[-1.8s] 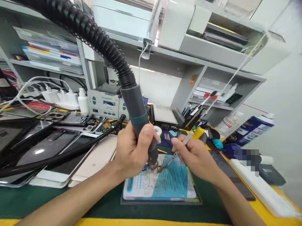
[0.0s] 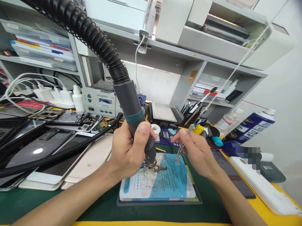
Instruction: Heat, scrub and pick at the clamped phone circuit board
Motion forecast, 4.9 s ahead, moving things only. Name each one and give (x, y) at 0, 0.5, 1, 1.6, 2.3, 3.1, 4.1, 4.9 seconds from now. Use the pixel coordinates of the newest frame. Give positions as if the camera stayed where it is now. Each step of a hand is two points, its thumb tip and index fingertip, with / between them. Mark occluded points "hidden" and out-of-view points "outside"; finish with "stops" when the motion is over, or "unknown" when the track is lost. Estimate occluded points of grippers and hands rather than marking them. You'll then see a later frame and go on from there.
metal tweezers: (184, 143) (181, 142) (177, 144) (175, 147) (176, 151) (177, 152) (176, 152) (174, 151)
left hand: (143, 124)/(152, 129) (145, 125)/(152, 129) (147, 125)/(153, 132) (147, 124)/(153, 134) (148, 126)/(153, 134) stops
right hand: (180, 130)/(172, 144) (170, 137)/(171, 154) (165, 143)/(168, 160) (164, 147)/(165, 162) (164, 154)/(168, 166) (165, 155)/(170, 170) (164, 154)/(169, 168) (163, 152)/(166, 168)

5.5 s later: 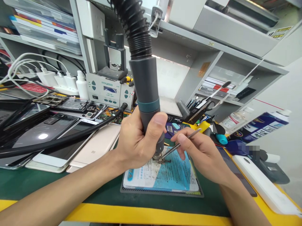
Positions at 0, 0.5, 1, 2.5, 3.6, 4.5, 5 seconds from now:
grey hot air gun handpiece: (149, 105) (140, 108) (137, 107) (140, 105) (141, 106) (109, 23) outside
metal tweezers: (180, 144) (180, 142) (180, 139) (183, 143) (190, 137) (192, 136) (192, 137)
left hand: (163, 114)/(163, 122) (154, 115)/(161, 120) (161, 112)/(164, 121) stops
right hand: (178, 135)/(176, 145) (178, 135)/(177, 146) (175, 137)/(177, 148) (180, 133)/(182, 147) (187, 126)/(183, 141) (194, 120)/(184, 136) (194, 120)/(186, 137)

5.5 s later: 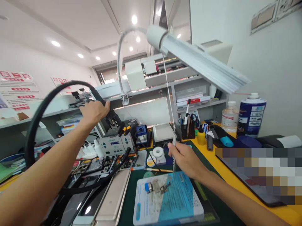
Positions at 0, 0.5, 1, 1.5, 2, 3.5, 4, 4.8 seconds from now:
grey hot air gun handpiece: (102, 104) (106, 109) stops
metal tweezers: (174, 154) (171, 148) (172, 164) (168, 163) (168, 162) (168, 166) stops
phone circuit board in metal clamp with blue end: (157, 186) (156, 184) (153, 172) (150, 172) (150, 174) (150, 180) stops
left hand: (115, 107)/(110, 105) (151, 188)/(150, 184) (147, 178)/(148, 171) (144, 170)/(147, 169) (143, 175)/(146, 174) (143, 180)/(146, 180) stops
right hand: (169, 143)/(173, 158) (167, 152)/(172, 161) (166, 174)/(171, 179) (162, 172)/(168, 179) (162, 172)/(169, 178) (163, 178)/(170, 182) stops

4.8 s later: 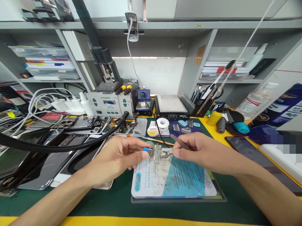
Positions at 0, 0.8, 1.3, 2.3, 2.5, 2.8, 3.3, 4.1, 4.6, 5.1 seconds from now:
left hand: (151, 153)/(152, 149) (151, 155)/(152, 154) (151, 156)/(154, 154) (151, 157)/(155, 155) (152, 157)/(155, 155) (152, 157)/(155, 153) (152, 157)/(154, 156) stops

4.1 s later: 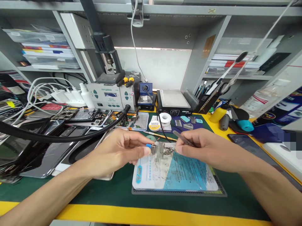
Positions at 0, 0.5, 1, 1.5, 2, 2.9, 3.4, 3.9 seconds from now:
metal tweezers: (183, 138) (183, 138) (183, 138) (202, 129) (191, 131) (191, 120) (188, 127) (204, 146)
phone circuit board in metal clamp with blue end: (159, 150) (160, 150) (159, 150) (161, 157) stops
left hand: (154, 151)/(156, 149) (154, 149)/(156, 147) (154, 151)/(155, 150) (158, 153)/(158, 155) (155, 159)/(155, 150) (152, 159)/(158, 151) (152, 156)/(157, 152) (152, 156)/(157, 149)
right hand: (175, 151)/(184, 157) (175, 151)/(184, 157) (174, 149)/(183, 155) (197, 107)/(188, 127) (188, 122)/(177, 131) (178, 121)/(177, 135) (168, 128)/(178, 144) (181, 149)/(188, 161)

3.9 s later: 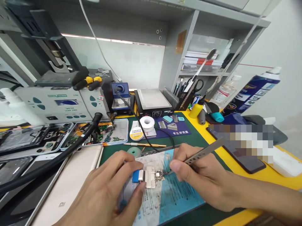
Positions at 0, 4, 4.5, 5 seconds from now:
metal tweezers: (197, 156) (188, 128) (189, 130) (192, 118)
right hand: (173, 164)/(183, 178) (176, 123)/(181, 138) (175, 125)/(181, 141) (176, 123)/(181, 133)

